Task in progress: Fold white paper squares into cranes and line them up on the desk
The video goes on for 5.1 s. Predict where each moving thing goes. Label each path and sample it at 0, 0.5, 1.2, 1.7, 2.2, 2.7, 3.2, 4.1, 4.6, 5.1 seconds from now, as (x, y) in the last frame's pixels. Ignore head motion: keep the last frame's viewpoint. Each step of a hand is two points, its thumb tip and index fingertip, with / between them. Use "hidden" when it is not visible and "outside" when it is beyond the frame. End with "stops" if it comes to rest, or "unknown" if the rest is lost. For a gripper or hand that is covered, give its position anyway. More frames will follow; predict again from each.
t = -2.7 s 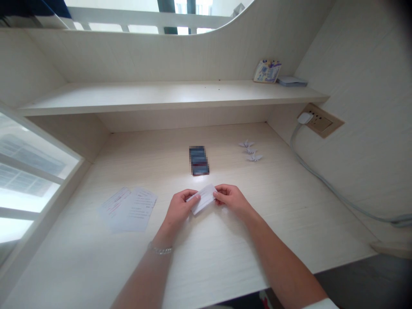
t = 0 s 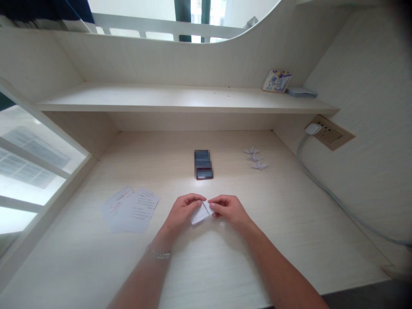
left hand: (202, 203)/(206, 201) (201, 202)/(204, 197) (204, 202)/(205, 199) (201, 200)/(204, 196) (202, 202)/(205, 200) (206, 204)/(206, 198) (205, 203)/(204, 196) (210, 207)/(210, 207) stops

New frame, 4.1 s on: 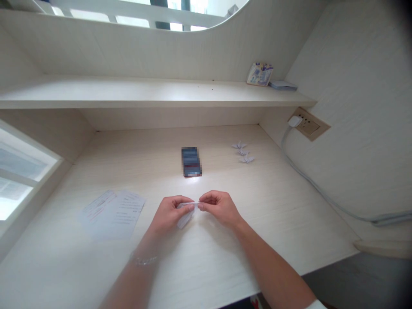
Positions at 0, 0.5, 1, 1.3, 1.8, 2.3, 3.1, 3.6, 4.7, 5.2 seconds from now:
left hand: (193, 206)/(195, 205) (194, 207)/(196, 207) (192, 206)/(193, 206) (190, 203)/(193, 201) (188, 201)/(189, 194) (185, 198)/(187, 193) (191, 208)/(192, 200) (191, 209)/(191, 201) (189, 203)/(191, 208) (191, 206)/(192, 211)
right hand: (199, 207)/(200, 202) (197, 208)/(196, 206) (194, 208)/(194, 207) (194, 207)/(194, 206) (196, 204)/(195, 205) (193, 206)/(194, 205) (195, 205)/(194, 204) (194, 206)/(194, 204) (194, 206)/(194, 205) (193, 207)/(195, 211)

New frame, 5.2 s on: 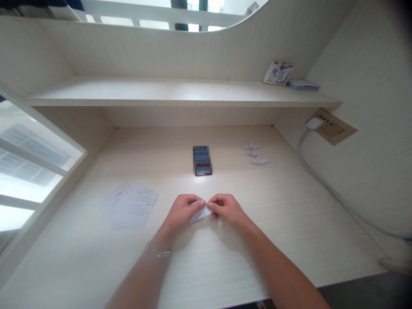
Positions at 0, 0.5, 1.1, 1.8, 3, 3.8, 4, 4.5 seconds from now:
partly folded white paper square: (202, 214) (200, 209) (200, 205) (202, 210) (194, 200) (205, 221) (214, 209) (206, 213)
left hand: (205, 203)/(206, 208) (199, 194)/(200, 199) (198, 196)/(197, 197) (203, 199)/(203, 202) (192, 192)/(192, 195) (204, 209)/(208, 213) (197, 204)/(200, 207) (206, 202)/(207, 205)
right hand: (207, 204)/(208, 208) (210, 202)/(210, 206) (217, 195)/(214, 200) (209, 202)/(209, 208) (220, 205)/(219, 208) (213, 202)/(214, 207) (224, 191)/(225, 197) (213, 203)/(210, 206)

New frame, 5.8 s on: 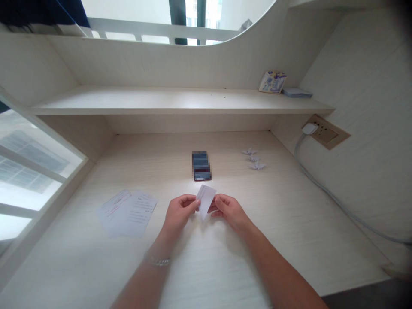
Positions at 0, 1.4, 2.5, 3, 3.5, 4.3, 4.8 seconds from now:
partly folded white paper square: (205, 200) (205, 220) (202, 218) (203, 215) (205, 212) (202, 206) (202, 213)
left hand: (201, 202)/(201, 200) (204, 210)/(207, 209) (203, 205)/(204, 202) (202, 204)/(203, 199) (205, 206)/(205, 199) (207, 210)/(205, 199) (204, 203)/(205, 206)
right hand: (214, 200)/(208, 202) (209, 211)/(206, 209) (206, 210)/(204, 208) stops

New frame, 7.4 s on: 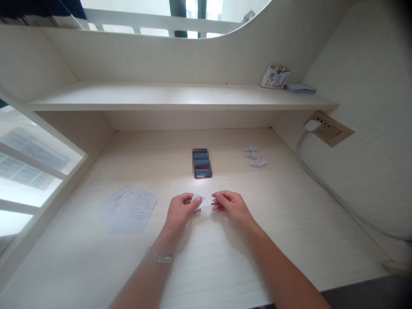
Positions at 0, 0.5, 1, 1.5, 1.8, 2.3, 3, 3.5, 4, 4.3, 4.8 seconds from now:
partly folded white paper square: (203, 203) (202, 204) (202, 206) (202, 209) (201, 208) (201, 209) (203, 212) (204, 211) (206, 214) (198, 205) (199, 205)
left hand: (202, 199)/(202, 200) (204, 200)/(203, 200) (206, 204)/(206, 204) (203, 200)/(203, 205) (201, 199)/(201, 204) (202, 199)/(201, 204) (205, 200)/(205, 209) (204, 200)/(204, 205) (206, 202)/(206, 207) (196, 196)/(197, 201) (196, 195)/(197, 199)
right hand: (217, 195)/(212, 197) (210, 200)/(207, 202) (207, 203)/(205, 205) (206, 204)/(204, 208) (207, 204)/(204, 207) (207, 203)/(207, 211) (206, 205)/(208, 212) (207, 205)/(208, 211) (207, 206)/(208, 211) (207, 206)/(209, 213) (209, 203)/(210, 210)

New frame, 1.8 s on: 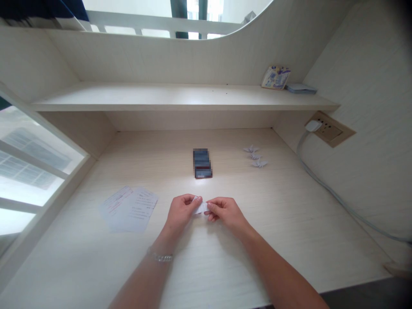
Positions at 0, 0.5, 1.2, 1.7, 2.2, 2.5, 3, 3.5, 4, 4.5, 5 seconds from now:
partly folded white paper square: (202, 208) (201, 209) (203, 213) (204, 212) (206, 214) (198, 206) (200, 205) (208, 213) (195, 201) (205, 211) (211, 221)
left hand: (202, 199)/(202, 204) (202, 199)/(202, 204) (206, 201)/(205, 209) (204, 200)/(204, 206) (206, 202)/(207, 207) (197, 196)/(198, 201) (196, 195)/(197, 199) (207, 202)/(208, 206) (192, 192)/(192, 195) (202, 203)/(203, 206) (203, 215)/(212, 211)
right hand: (207, 204)/(204, 207) (207, 203)/(208, 211) (206, 205)/(208, 212) (207, 205)/(208, 211) (207, 206)/(208, 211) (208, 206)/(209, 213) (210, 203)/(210, 210) (209, 205)/(209, 210) (217, 209)/(217, 212) (212, 202)/(213, 205) (214, 206)/(214, 210)

